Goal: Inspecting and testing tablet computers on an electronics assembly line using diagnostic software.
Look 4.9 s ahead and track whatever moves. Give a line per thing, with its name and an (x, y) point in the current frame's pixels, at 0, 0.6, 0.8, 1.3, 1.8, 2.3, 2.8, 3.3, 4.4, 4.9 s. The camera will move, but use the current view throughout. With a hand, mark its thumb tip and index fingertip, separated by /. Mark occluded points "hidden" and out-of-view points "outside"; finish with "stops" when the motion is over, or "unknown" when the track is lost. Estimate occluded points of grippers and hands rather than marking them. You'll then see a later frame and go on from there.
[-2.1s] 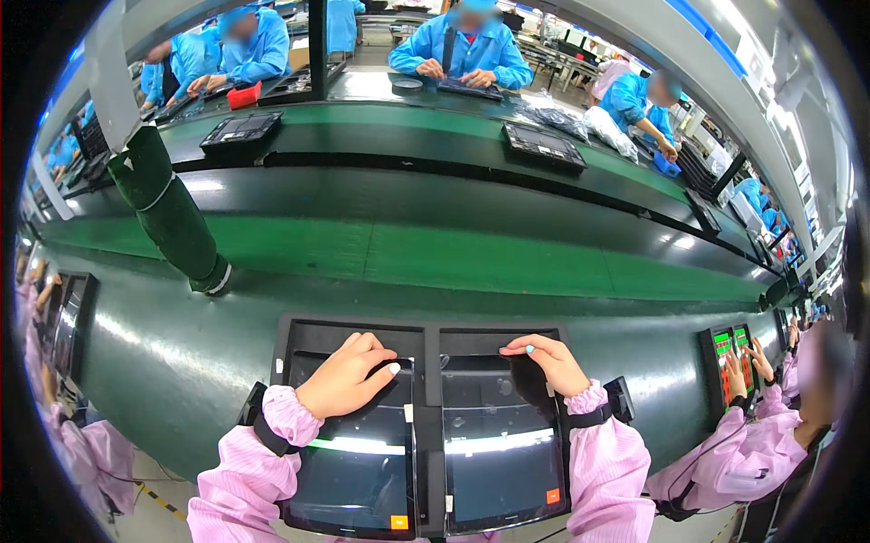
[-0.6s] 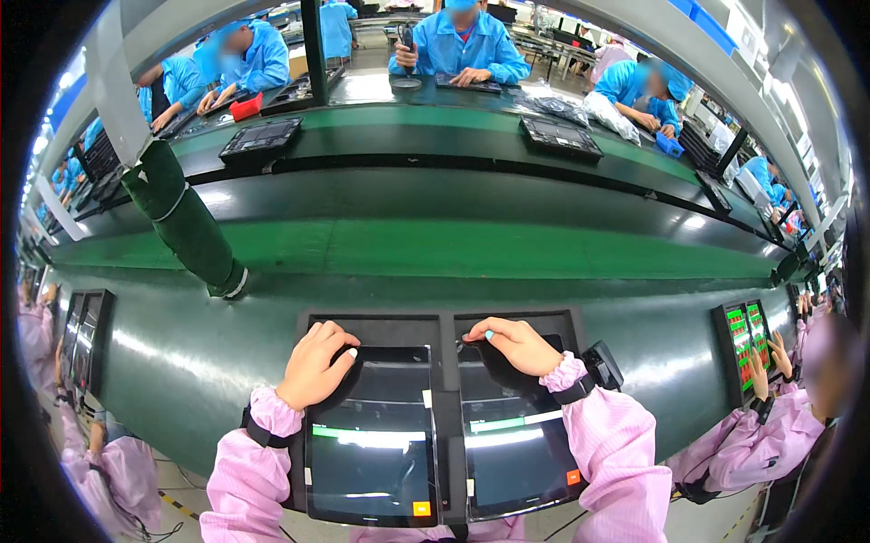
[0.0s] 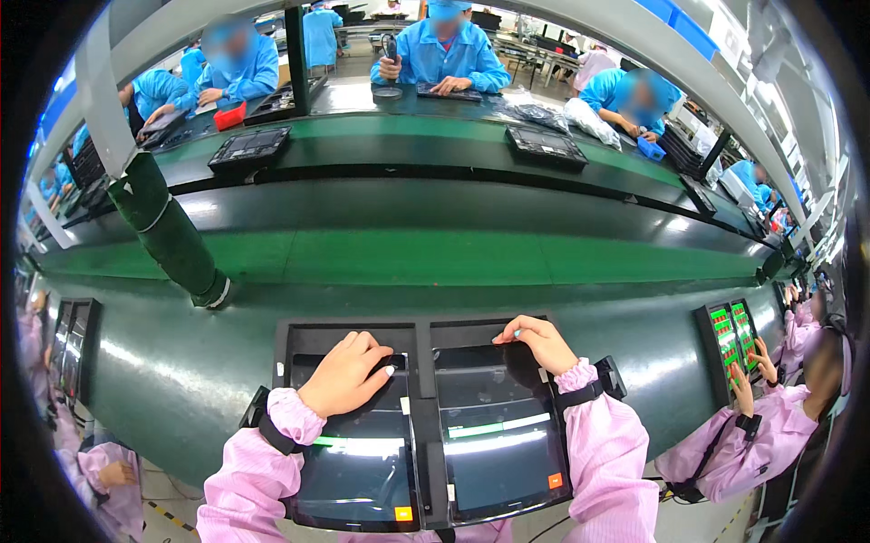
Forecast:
left hand: (385, 375)/(388, 352) (369, 436)/(383, 382) (352, 433)/(352, 382) (284, 486)/(260, 440) (325, 528)/(279, 468) (328, 525)/(283, 454) (328, 527)/(281, 454) (328, 527)/(282, 454) (359, 523)/(338, 474) (399, 527)/(374, 498)
right hand: (518, 335)/(506, 339) (520, 327)/(507, 330) (550, 339)/(537, 337) (560, 438)/(551, 432) (492, 509)/(510, 475) (470, 514)/(489, 471) (476, 513)/(492, 474) (477, 513)/(490, 477) (514, 505)/(530, 463) (510, 515)/(528, 469)

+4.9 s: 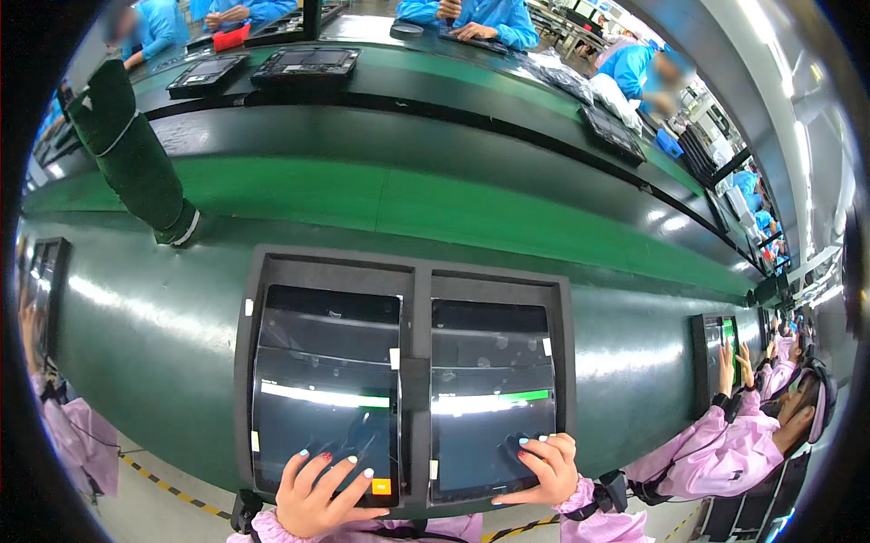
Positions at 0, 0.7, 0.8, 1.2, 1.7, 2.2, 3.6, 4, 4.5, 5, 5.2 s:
left hand: (380, 507)/(358, 478) (318, 499)/(281, 449) (309, 498)/(257, 431) (311, 499)/(244, 418) (298, 491)/(239, 411) (225, 436)/(190, 373) (246, 410)/(211, 346) (226, 402)/(196, 352) (198, 390)/(181, 353) (189, 386)/(175, 351) (196, 389)/(183, 356)
right hand: (492, 500)/(520, 457) (487, 495)/(513, 466) (472, 498)/(494, 470) (450, 500)/(471, 471) (451, 499)/(469, 470) (533, 476)/(549, 444) (576, 434)/(570, 408) (546, 470)/(547, 454) (595, 423)/(584, 413) (546, 436)/(550, 417) (540, 434)/(543, 417)

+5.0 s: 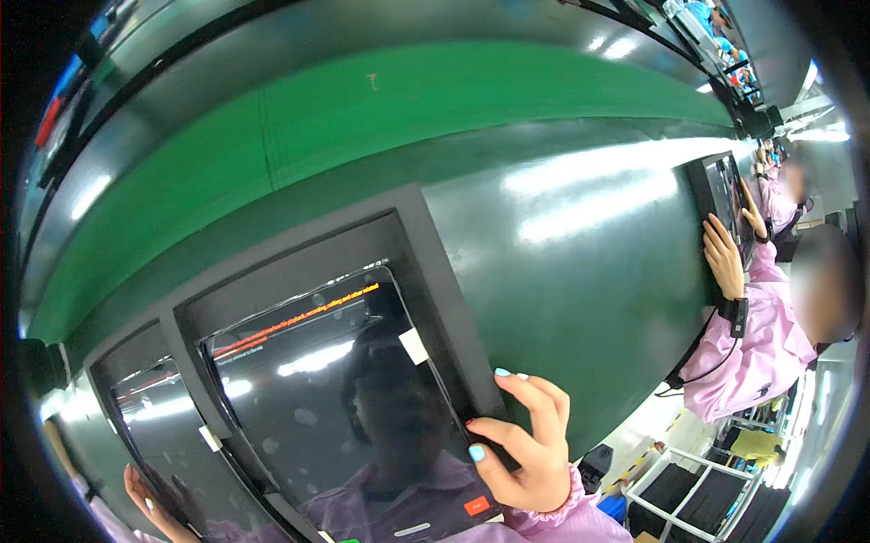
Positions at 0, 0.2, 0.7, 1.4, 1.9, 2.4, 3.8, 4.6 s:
left hand: (144, 494)/(127, 459) (147, 495)/(132, 461) (151, 484)/(136, 453) (239, 529)/(170, 459) (223, 514)/(162, 451) (220, 511)/(161, 450) (209, 482)/(153, 428) (184, 496)/(145, 448)
right hand: (484, 448)/(482, 426) (479, 442)/(473, 424) (490, 411)/(488, 401) (527, 347)/(537, 309) (517, 420)/(511, 410) (449, 501)/(427, 506) (553, 365)/(556, 324) (560, 388)/(568, 344)

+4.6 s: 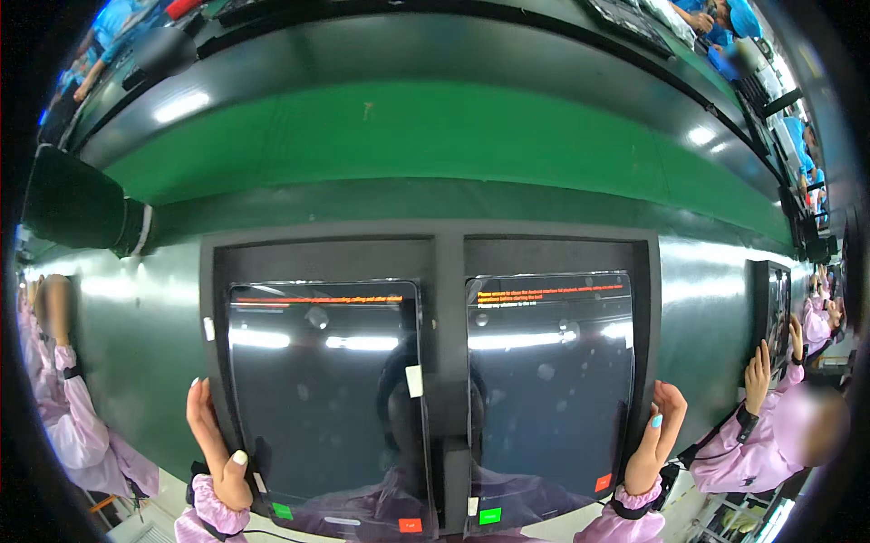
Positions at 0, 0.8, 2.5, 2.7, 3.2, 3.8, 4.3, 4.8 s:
left hand: (238, 454)/(192, 381) (226, 445)/(198, 377) (277, 487)/(219, 384) (254, 468)/(209, 371) (246, 441)/(205, 368) (247, 438)/(205, 370) (274, 472)/(220, 372) (272, 467)/(209, 372)
right hand: (656, 414)/(664, 384) (637, 407)/(645, 385) (637, 385)/(647, 364) (645, 420)/(655, 401) (519, 513)/(509, 511) (586, 485)/(584, 481) (570, 497)/(560, 496) (629, 475)/(622, 466)

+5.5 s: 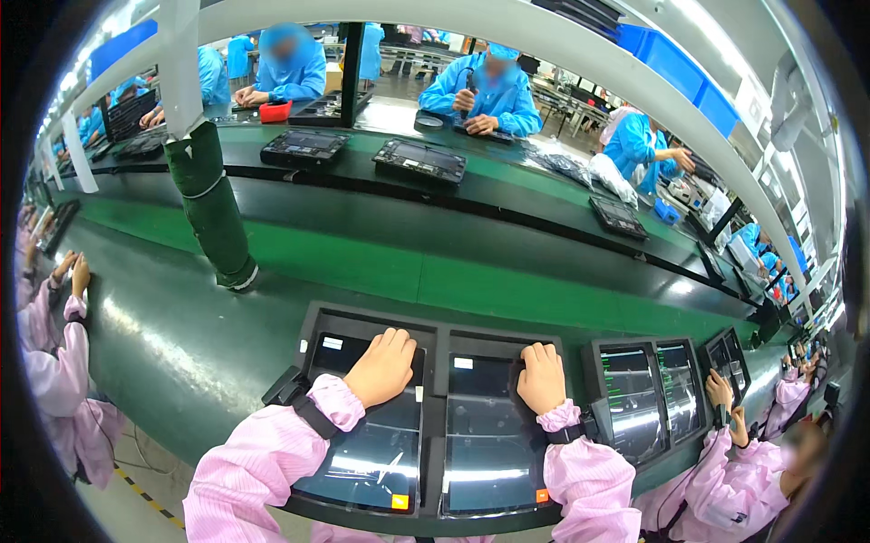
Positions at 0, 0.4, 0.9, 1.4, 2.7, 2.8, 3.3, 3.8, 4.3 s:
black foam tray with two tablets: (434, 415) (434, 415) (360, 421) (171, 363) stops
black foam tray with two tablets: (654, 396) (654, 396) (654, 396) (647, 393) (472, 445) (471, 440) (461, 447) stops
black tablet: (681, 390) (681, 390) (681, 390) (672, 382) (532, 452) stops
left hand: (407, 367)/(408, 352) (399, 361)/(404, 341) (219, 463)/(203, 433) (281, 488)/(282, 467) (342, 490)/(338, 457) (336, 488)/(337, 456) (345, 483)/(349, 449) (351, 484)/(349, 451) (380, 495)/(390, 467)
right hand: (526, 370)/(525, 359) (526, 363)/(525, 352) (492, 428)/(515, 433) (537, 410)/(566, 396) (568, 479)/(568, 472) (553, 485)/(555, 476) (555, 481)/(549, 468) (540, 479)/(534, 464) (572, 471)/(578, 458)

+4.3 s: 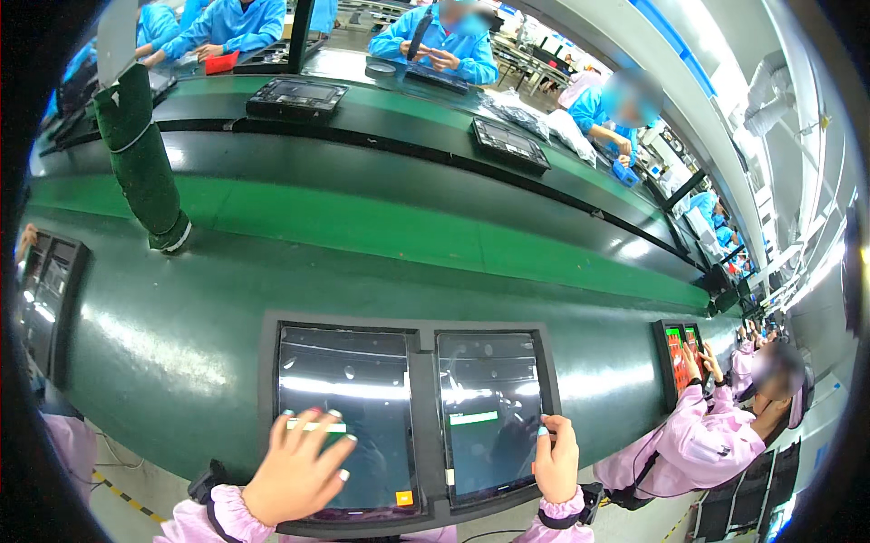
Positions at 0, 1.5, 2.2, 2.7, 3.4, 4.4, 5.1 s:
black tablet: (491, 414) (506, 433) (493, 445) (493, 446) (445, 424) stops
left hand: (340, 478)/(347, 445) (420, 477)/(412, 462) (411, 487)/(402, 472) (425, 508)/(420, 492) (220, 410)/(200, 362) (318, 471)/(331, 447) (327, 479)/(332, 457)
right hand: (540, 436)/(545, 422) (563, 430)/(551, 423) (551, 441)/(549, 428) (553, 439)/(550, 426) (511, 437)/(519, 418) (486, 426)/(487, 418) (477, 424)/(488, 400)

